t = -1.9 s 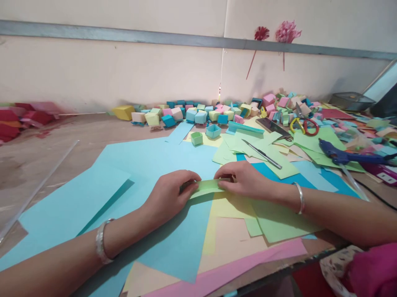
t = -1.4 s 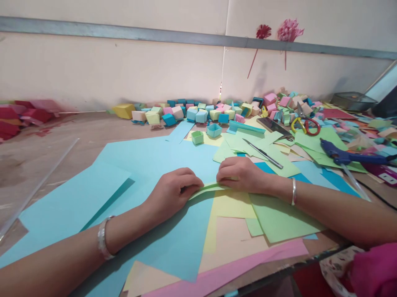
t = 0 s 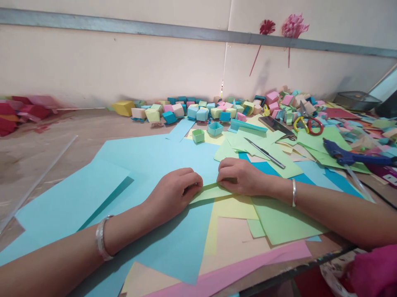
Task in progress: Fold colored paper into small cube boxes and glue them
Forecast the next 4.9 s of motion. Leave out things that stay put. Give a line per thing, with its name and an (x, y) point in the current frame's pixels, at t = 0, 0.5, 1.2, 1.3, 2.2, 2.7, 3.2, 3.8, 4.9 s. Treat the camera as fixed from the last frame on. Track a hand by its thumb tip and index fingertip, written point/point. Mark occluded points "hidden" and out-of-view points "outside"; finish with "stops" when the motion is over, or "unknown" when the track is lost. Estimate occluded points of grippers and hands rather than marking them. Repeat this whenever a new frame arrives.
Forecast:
left hand: (196, 184)/(199, 192) (195, 185)/(197, 193) (200, 189)/(204, 191) (203, 191)/(209, 188) (202, 193)/(204, 190) (175, 193)/(180, 205) (202, 196)/(202, 198) (201, 191)/(198, 199) (201, 188)/(191, 195)
right hand: (222, 180)/(223, 186) (224, 180)/(231, 186) (226, 186)/(236, 194) (228, 187)/(236, 195) (232, 194)/(235, 202) (234, 195)/(237, 203) (235, 188)/(233, 196) (226, 187)/(232, 193) (228, 186)/(239, 191)

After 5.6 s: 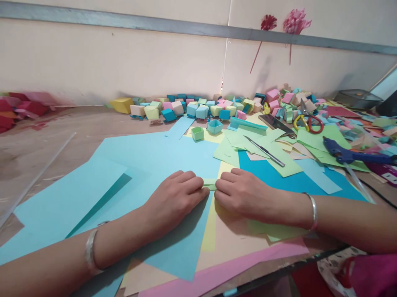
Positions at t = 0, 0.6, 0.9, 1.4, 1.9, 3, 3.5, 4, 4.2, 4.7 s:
light green paper strip: (210, 184) (212, 185) (208, 183) (211, 184) (211, 182) (209, 193) (209, 187) (210, 175) (209, 171) (206, 181)
left hand: (200, 191)/(204, 197) (187, 200)/(187, 207) (175, 198)/(175, 211) (200, 186)/(197, 190) (200, 185)/(196, 191) (207, 195)/(207, 198) (202, 188)/(204, 196) (196, 177)/(195, 188) (192, 174)/(198, 175) (198, 179)/(201, 181)
right hand: (224, 191)/(229, 200) (239, 196)/(245, 207) (239, 194)/(242, 206) (236, 187)/(236, 198) (229, 180)/(230, 185) (213, 191)/(224, 196) (216, 187)/(221, 192) (226, 172)/(226, 180) (227, 167)/(228, 174) (216, 177)/(223, 185)

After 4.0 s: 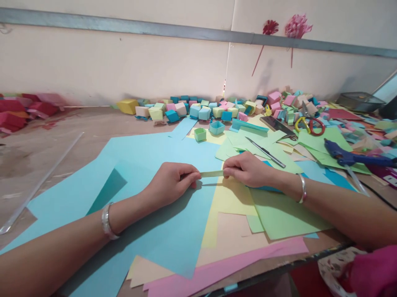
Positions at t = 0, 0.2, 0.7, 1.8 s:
light green paper strip: (212, 174) (211, 170) (208, 180) (192, 169)
left hand: (199, 176)/(197, 187) (194, 173)/(201, 175) (201, 178)/(203, 179) (205, 173)/(202, 174)
right hand: (228, 171)/(228, 179) (228, 167)/(229, 174) (217, 176)/(225, 184) (208, 174)/(211, 179)

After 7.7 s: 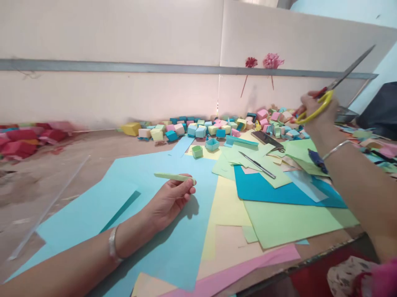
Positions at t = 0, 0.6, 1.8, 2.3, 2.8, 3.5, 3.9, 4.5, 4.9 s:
light green paper strip: (175, 177) (152, 167) (153, 174) (153, 174) (155, 173) (179, 172) (180, 170) (193, 174) (205, 179)
scissors with yellow and red handles: hidden (202, 173) (194, 183) (194, 182) (197, 182) (257, 135) (290, 125) (296, 132) (300, 137)
left hand: (195, 182)/(192, 179) (175, 163)/(172, 163) (170, 171)/(173, 168) (170, 172)/(172, 168) (171, 171)/(174, 167) (204, 187)/(195, 180) (200, 189)/(196, 180) (208, 194)/(204, 200) (206, 203)/(202, 209)

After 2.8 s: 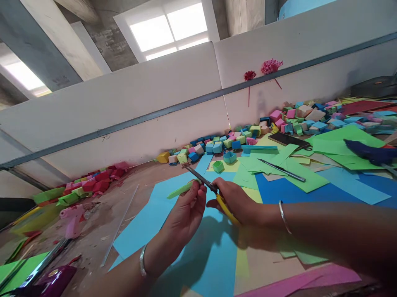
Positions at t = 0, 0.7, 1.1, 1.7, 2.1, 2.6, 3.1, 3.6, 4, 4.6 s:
light green paper strip: (182, 190) (201, 186) (202, 184) (213, 186) (225, 189) (234, 191) (231, 193) (218, 197) (222, 199) (218, 195)
scissors with yellow and red handles: (217, 193) (268, 138) (308, 117) (318, 124) (325, 128) stops
dark blue glue gun: (373, 153) (373, 153) (373, 153) (373, 153) (373, 153) (373, 153) (373, 153) (373, 153) (373, 153) (386, 155)
left hand: (195, 186)/(196, 182) (225, 197)/(217, 192) (222, 199)/(219, 191) (230, 203)/(228, 210) (230, 212)/(228, 219) unknown
right hand: (209, 201)/(211, 193) (257, 145)/(256, 136) (307, 116)/(313, 113) (281, 125)/(284, 126) (222, 205)/(223, 203) (240, 186)/(241, 182) (237, 198)/(235, 201) (259, 201)/(247, 198) outside (377, 151)/(364, 148)

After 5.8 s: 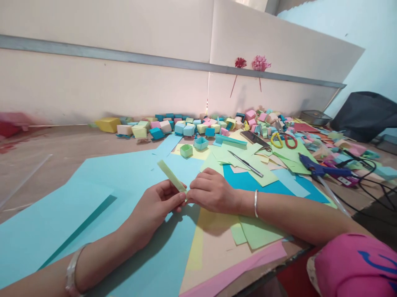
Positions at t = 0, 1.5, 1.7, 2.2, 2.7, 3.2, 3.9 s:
light green paper strip: (174, 179) (174, 181) (172, 187) (179, 191) (185, 191) stops
left hand: (190, 193)/(190, 191) (188, 193)/(187, 190) (181, 185)/(181, 193) (180, 182)/(184, 188) (185, 188)/(187, 183) (185, 188)/(185, 188) (189, 194)/(189, 191)
right hand: (187, 199)/(193, 198) (186, 198)/(183, 199) (190, 200)/(187, 209) (190, 199)/(187, 203) (194, 189)/(186, 191) (195, 187)/(194, 188) (194, 187)/(193, 190)

